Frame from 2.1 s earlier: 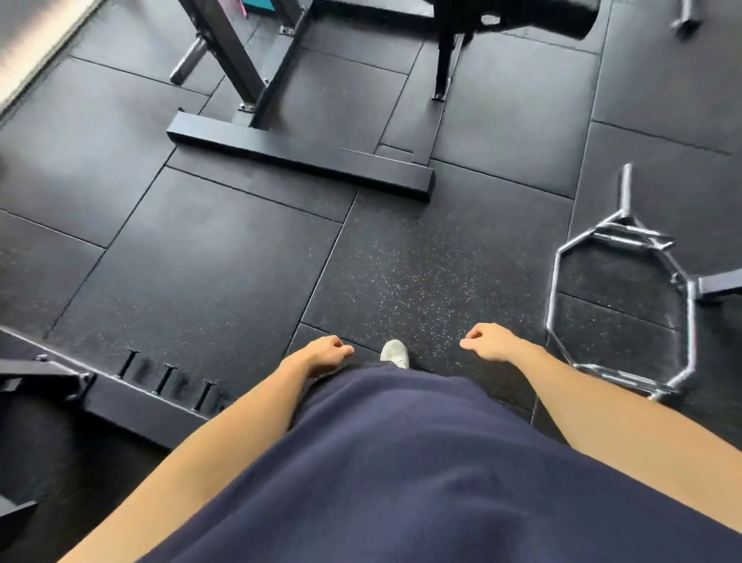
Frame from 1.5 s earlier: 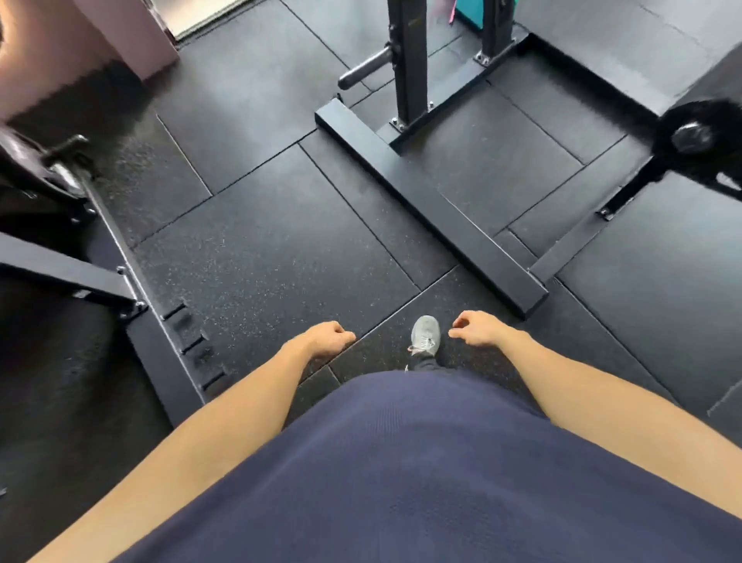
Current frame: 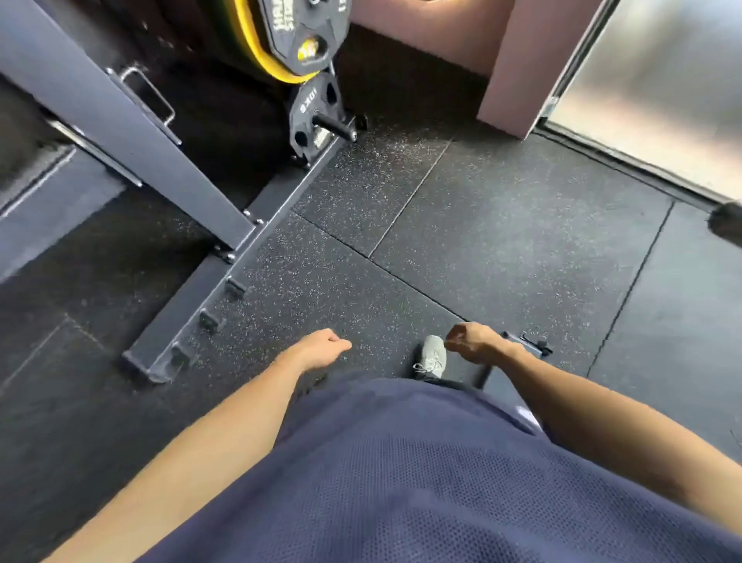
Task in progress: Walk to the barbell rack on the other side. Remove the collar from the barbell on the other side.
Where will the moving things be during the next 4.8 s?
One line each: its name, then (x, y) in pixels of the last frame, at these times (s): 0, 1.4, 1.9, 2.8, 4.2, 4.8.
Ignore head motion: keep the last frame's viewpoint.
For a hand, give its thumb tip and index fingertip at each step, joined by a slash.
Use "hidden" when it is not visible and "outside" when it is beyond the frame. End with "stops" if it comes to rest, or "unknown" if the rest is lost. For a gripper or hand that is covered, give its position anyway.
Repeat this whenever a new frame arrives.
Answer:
left hand: (350, 343)/(341, 347) outside unknown
right hand: (447, 339)/(454, 343) outside unknown

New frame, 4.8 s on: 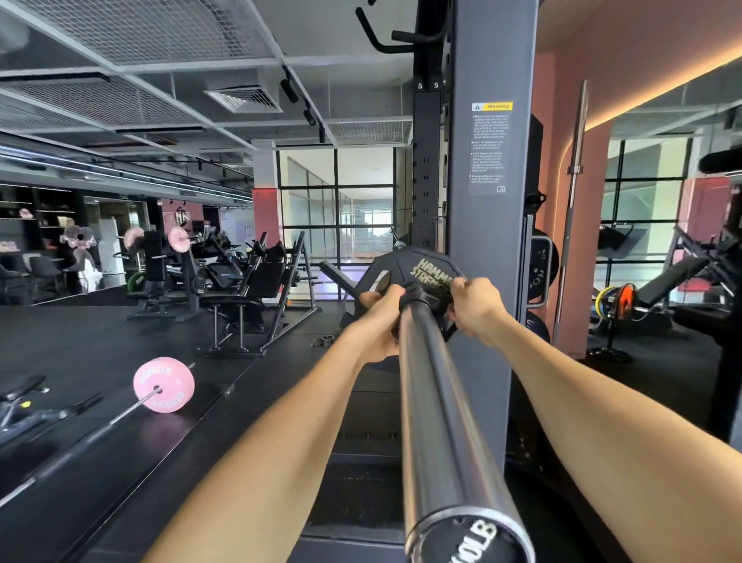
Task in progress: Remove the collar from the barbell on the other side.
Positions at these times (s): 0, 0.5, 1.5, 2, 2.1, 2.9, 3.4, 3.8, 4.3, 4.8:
black barbell collar: (421, 305) (421, 308) (465, 519) outside outside (157, 507) (210, 457) (243, 471) (261, 499) (261, 508)
left hand: (406, 289)/(395, 303) (405, 294)/(401, 300) (436, 455)/(489, 489) outside outside outside/(163, 473) (205, 505)/(212, 436) (234, 507)/(242, 453) (251, 530)/(261, 485) (250, 537)/(258, 486)
right hand: (461, 290)/(457, 308) (447, 286)/(453, 311) (578, 434)/outside outside outside (205, 500)/(235, 481) (238, 449)/(236, 459) (265, 461)/(258, 475) (279, 494)/(274, 503) (282, 500)/(280, 514)

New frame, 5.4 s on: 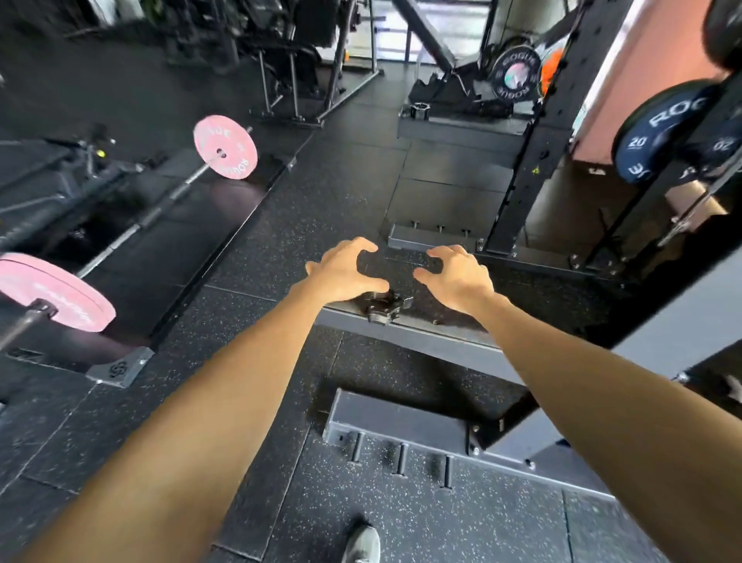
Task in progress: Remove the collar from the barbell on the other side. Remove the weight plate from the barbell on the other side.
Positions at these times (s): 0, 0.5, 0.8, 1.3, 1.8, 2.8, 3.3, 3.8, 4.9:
left hand: (390, 285)/(378, 250) (434, 371)/(382, 246) unknown
right hand: (418, 267)/(431, 249) (474, 299)/(496, 206) outside unknown

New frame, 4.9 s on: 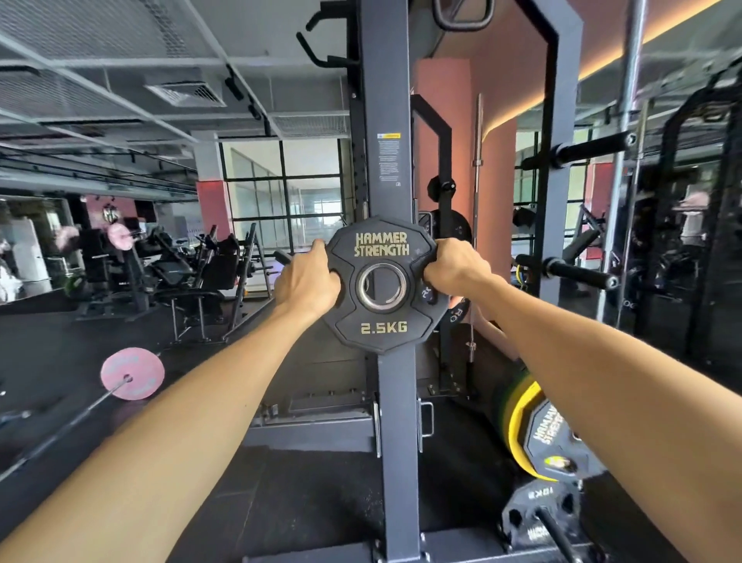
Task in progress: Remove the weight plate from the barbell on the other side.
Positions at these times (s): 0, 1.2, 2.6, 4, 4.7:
black 2.5 kg Hammer Strength plate: (381, 286) (635, 231) (638, 136) (570, 155) (572, 153)
left hand: (323, 269)/(319, 248) (583, 219)/(584, 214) (607, 123)/(608, 119) (547, 157)/(538, 151) (549, 215)/(527, 205)
right hand: (434, 269)/(426, 267) (680, 223)/(679, 229) (665, 135)/(664, 140) (591, 160)/(596, 153) (576, 214)/(563, 207)

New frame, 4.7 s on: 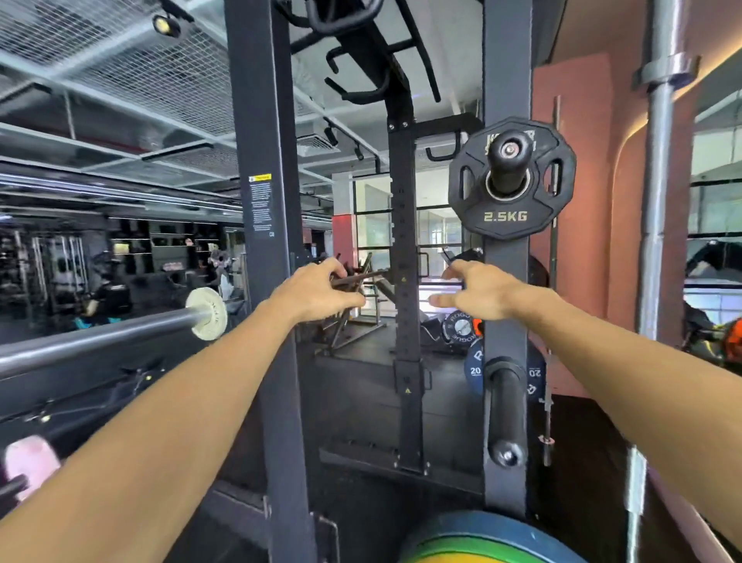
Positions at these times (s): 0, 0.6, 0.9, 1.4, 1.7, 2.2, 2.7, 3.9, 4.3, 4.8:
small cream Rogue plate: (205, 313) (205, 313) (205, 313) (205, 313) (205, 313) (205, 313) (181, 321) outside outside outside
left hand: (357, 300)/(339, 278) outside outside outside (62, 310)/(66, 298) (176, 304)/(186, 294) (170, 311)/(178, 307) outside outside outside
right hand: (421, 301)/(437, 281) (84, 338)/(129, 305) outside (26, 314)/(72, 302) (135, 313)/(176, 303) (201, 309)/(225, 301) (174, 314)/(182, 316) outside outside outside

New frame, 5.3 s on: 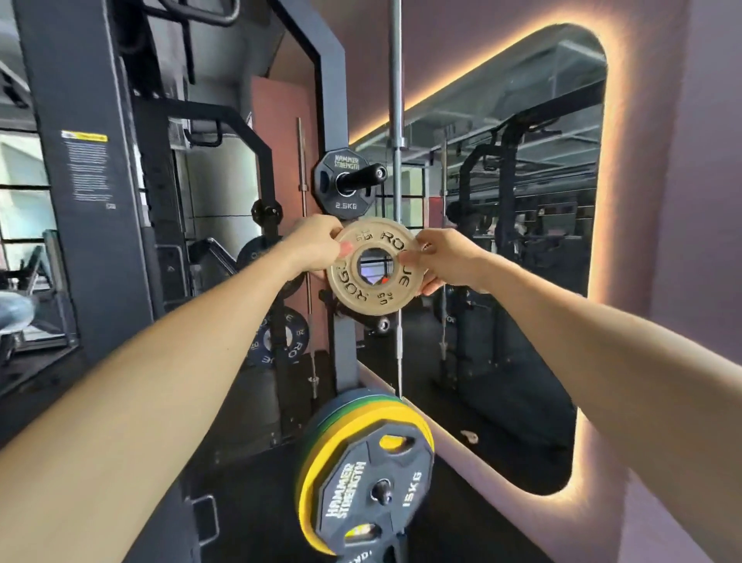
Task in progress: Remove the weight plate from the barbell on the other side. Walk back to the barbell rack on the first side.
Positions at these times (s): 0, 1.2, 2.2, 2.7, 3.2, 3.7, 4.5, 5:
small cream Rogue plate: (374, 266) (390, 182) (355, 183) (349, 185) (352, 184) (352, 184) hidden hidden
left hand: (350, 243)/(347, 243) (370, 164)/(367, 164) (336, 175)/(329, 163) (330, 173)/(321, 164) (334, 230)/(316, 212) (301, 352)/(276, 349) outside outside
right hand: (402, 257)/(405, 258) (407, 177)/(408, 179) (365, 179)/(374, 189) (361, 183)/(369, 187) (358, 218)/(361, 217) (322, 338)/(314, 332) outside outside

